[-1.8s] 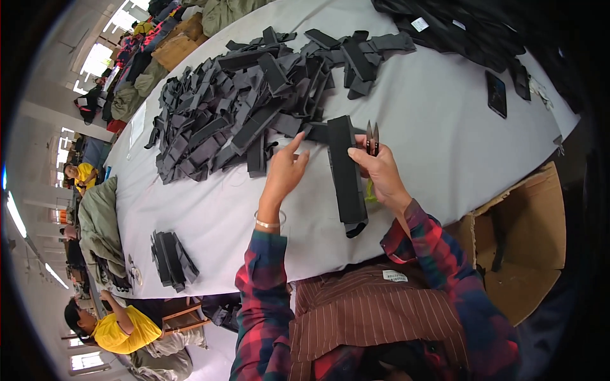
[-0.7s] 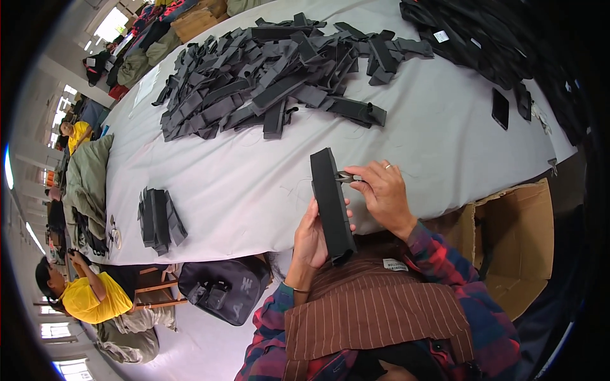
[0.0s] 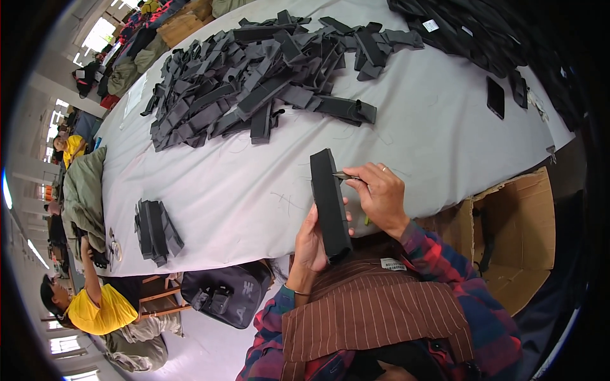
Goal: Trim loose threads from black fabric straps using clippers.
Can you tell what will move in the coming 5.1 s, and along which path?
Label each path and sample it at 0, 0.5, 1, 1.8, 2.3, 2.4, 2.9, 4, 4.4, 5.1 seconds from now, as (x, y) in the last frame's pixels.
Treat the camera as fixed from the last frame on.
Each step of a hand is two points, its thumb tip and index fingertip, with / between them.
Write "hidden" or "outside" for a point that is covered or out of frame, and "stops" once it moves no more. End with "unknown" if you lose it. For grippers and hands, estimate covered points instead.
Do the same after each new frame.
black fabric strap: (331, 205) (329, 206) (325, 206) (326, 204) (336, 205) (336, 204) (337, 209) (313, 188) (316, 186) (323, 184)
thread clippers with neon yellow cord: (351, 176) (352, 177) (356, 175) (349, 180) (358, 169) (353, 173) (349, 181) (350, 191) (354, 182) (347, 188)
left hand: (311, 206)/(334, 195) (310, 208)/(331, 194) (307, 208)/(327, 195) (307, 207)/(327, 195) (320, 208)/(339, 196) (322, 206)/(338, 195) (326, 210)/(335, 195) (320, 215)/(324, 204) (326, 217)/(328, 204) (332, 218)/(334, 202)
right hand: (352, 181)/(350, 174) (350, 183)/(350, 171) (366, 177)/(357, 172) (349, 185)/(346, 172) (357, 174)/(355, 166) (350, 179)/(349, 170) (347, 184)/(349, 177) (349, 195)/(344, 184) (349, 187)/(347, 178) (345, 192)/(345, 183)

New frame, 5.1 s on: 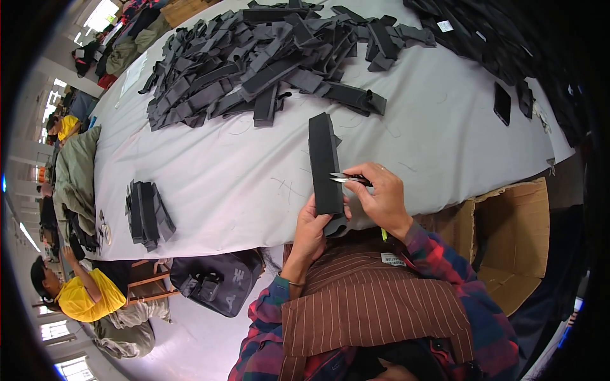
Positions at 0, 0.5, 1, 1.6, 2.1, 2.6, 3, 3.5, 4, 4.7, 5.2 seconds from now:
black fabric strap: (327, 172) (329, 180) (318, 173) (330, 185) (321, 186) (325, 190) (329, 193) (329, 189) (313, 167) (315, 175) (319, 176)
thread clippers with neon yellow cord: (353, 178) (344, 176) (331, 203) (371, 172) (362, 167) (347, 192) (352, 194) (349, 184) (340, 186) (351, 184) (350, 186)
left hand: (335, 208)/(338, 191) (337, 207)/(340, 194) (325, 199)/(328, 194) (330, 204)/(325, 185) (318, 198)/(317, 197) (320, 198)/(320, 192) (322, 200)/(323, 197) (324, 204)/(318, 199) (319, 210)/(315, 201) (317, 215)/(315, 206) (320, 219)/(318, 209)
right hand: (351, 182)/(351, 172) (342, 178)/(343, 169) (332, 207)/(332, 196) (347, 174)/(348, 171) (354, 172)/(355, 156) (348, 198)/(350, 188) (353, 198)/(353, 189) (347, 189)/(347, 179) (330, 198)/(329, 200) (347, 191)/(347, 174) (348, 190)/(348, 185)

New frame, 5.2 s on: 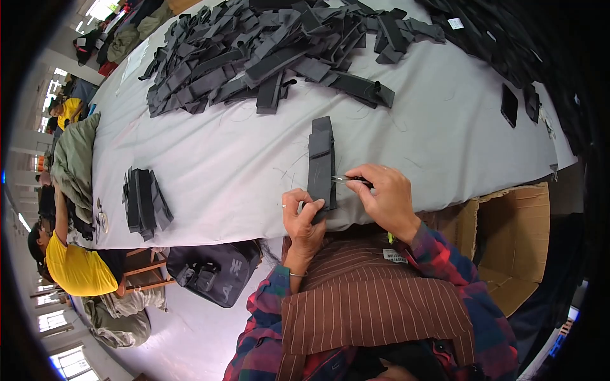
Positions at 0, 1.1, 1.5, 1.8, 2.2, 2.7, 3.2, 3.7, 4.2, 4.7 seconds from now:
black fabric strap: (322, 168) (329, 163) (329, 163) (331, 164) (326, 167) (318, 164) (321, 167) (323, 168) (344, 196) (340, 225)
thread clippers with neon yellow cord: (355, 179) (340, 187) (345, 207) (355, 209) (353, 170) (367, 195) (372, 186) (370, 196) (383, 199) (366, 171)
left hand: (321, 211)/(320, 202) (305, 190)/(310, 176) (309, 190)/(327, 180) (323, 182)/(337, 171) (331, 185)/(334, 172) (329, 182)/(331, 176) (327, 185)/(327, 180) (328, 190)/(328, 179) (342, 200)/(341, 177) (324, 188)/(341, 179)
right hand: (353, 183)/(353, 178) (333, 196)/(329, 174) (350, 210)/(332, 192) (350, 211)/(341, 204) (340, 178)/(341, 177) (365, 202)/(365, 190) (369, 195)/(372, 185) (367, 202)/(369, 193) (362, 204)/(367, 193) (359, 181)/(357, 163)

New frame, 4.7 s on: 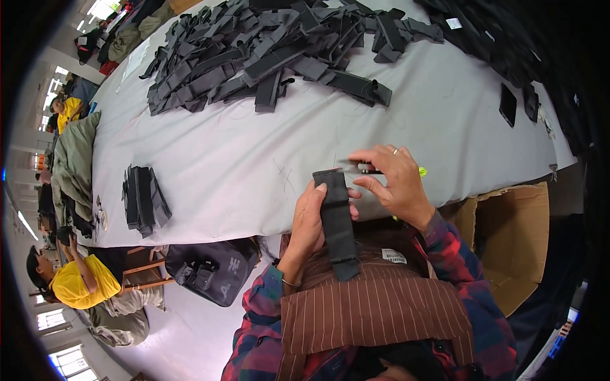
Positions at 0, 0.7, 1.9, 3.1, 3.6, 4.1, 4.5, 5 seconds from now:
black fabric strap: (337, 222) (334, 222) (324, 222) (328, 164) (335, 201) (309, 169) (312, 169) (309, 176)
thread clippers with neon yellow cord: (364, 168) (351, 169) (357, 174) (403, 113) (373, 179) (357, 198) (351, 191) (360, 178)
left hand: (322, 184)/(339, 176) (328, 177)/(348, 179) (318, 177)/(335, 181) (320, 196)/(331, 183) (302, 189)/(309, 169) (312, 162)/(310, 155) (309, 173)/(301, 167) (300, 176)/(301, 169)
right hand: (357, 178)/(355, 160) (358, 170)/(354, 161) (363, 179)/(357, 166) (378, 116)/(373, 123) (357, 192)/(349, 193) (353, 194)/(350, 189) (354, 189)/(352, 182) (357, 182)/(357, 172)

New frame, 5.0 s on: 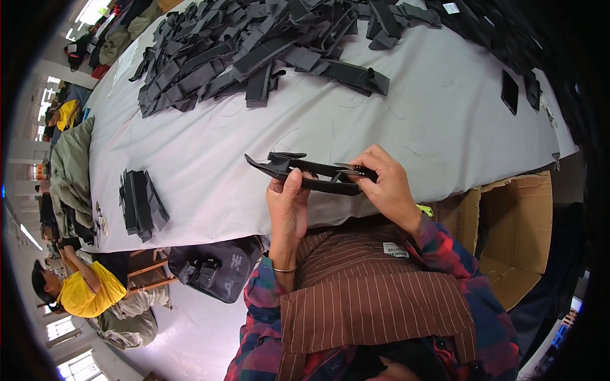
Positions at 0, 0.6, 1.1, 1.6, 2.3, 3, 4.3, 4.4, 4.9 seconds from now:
black fabric strap: (304, 172) (292, 164) (296, 166) (294, 167) (301, 169) (296, 168) (332, 210) (326, 216) (324, 191)
thread clippers with neon yellow cord: (357, 172) (359, 169) (354, 167) (346, 176) (331, 172) (321, 170) (339, 146) (355, 144) (347, 202)
left hand: (294, 174)/(295, 165) (292, 171)/(284, 164) (297, 175)/(293, 167) (292, 179)/(286, 165) (312, 190)/(291, 174) (311, 182)/(292, 161) (332, 197)/(322, 161) (327, 197)/(323, 166) (317, 183)/(300, 154)
right hand: (354, 177)/(353, 166) (358, 173)/(356, 164) (356, 169)/(354, 164) (347, 181)/(345, 169) (334, 180)/(331, 173) (334, 178)/(332, 174) (341, 149)/(339, 139) (348, 152)/(346, 142) (349, 203)/(339, 193)

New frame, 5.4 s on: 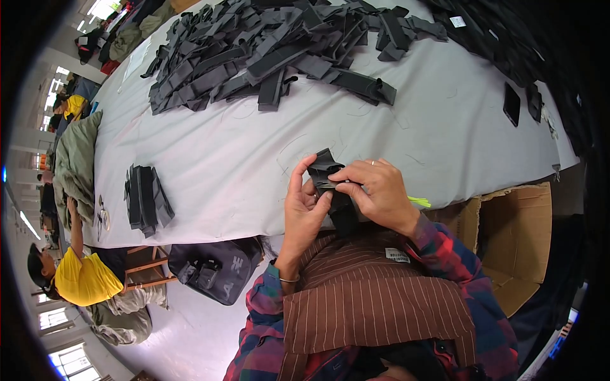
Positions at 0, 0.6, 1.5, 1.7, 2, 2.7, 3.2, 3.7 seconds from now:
thread clippers with neon yellow cord: (336, 185) (354, 179) (348, 175) (381, 132) (368, 160) (364, 167) (367, 166) (362, 176)
left hand: (332, 193)/(313, 156) (318, 201)/(320, 164) (329, 207)/(339, 186) (340, 213)/(329, 187) (331, 178)/(338, 173) (333, 179)/(339, 172) (325, 181)/(332, 174) (321, 181)/(326, 171)
right hand: (341, 185)/(339, 179) (357, 183)/(356, 177) (347, 172)/(348, 164) (358, 142)/(359, 145) (352, 163)/(356, 156) (371, 171)/(367, 159) (371, 173)/(370, 163) (368, 179)/(365, 168)

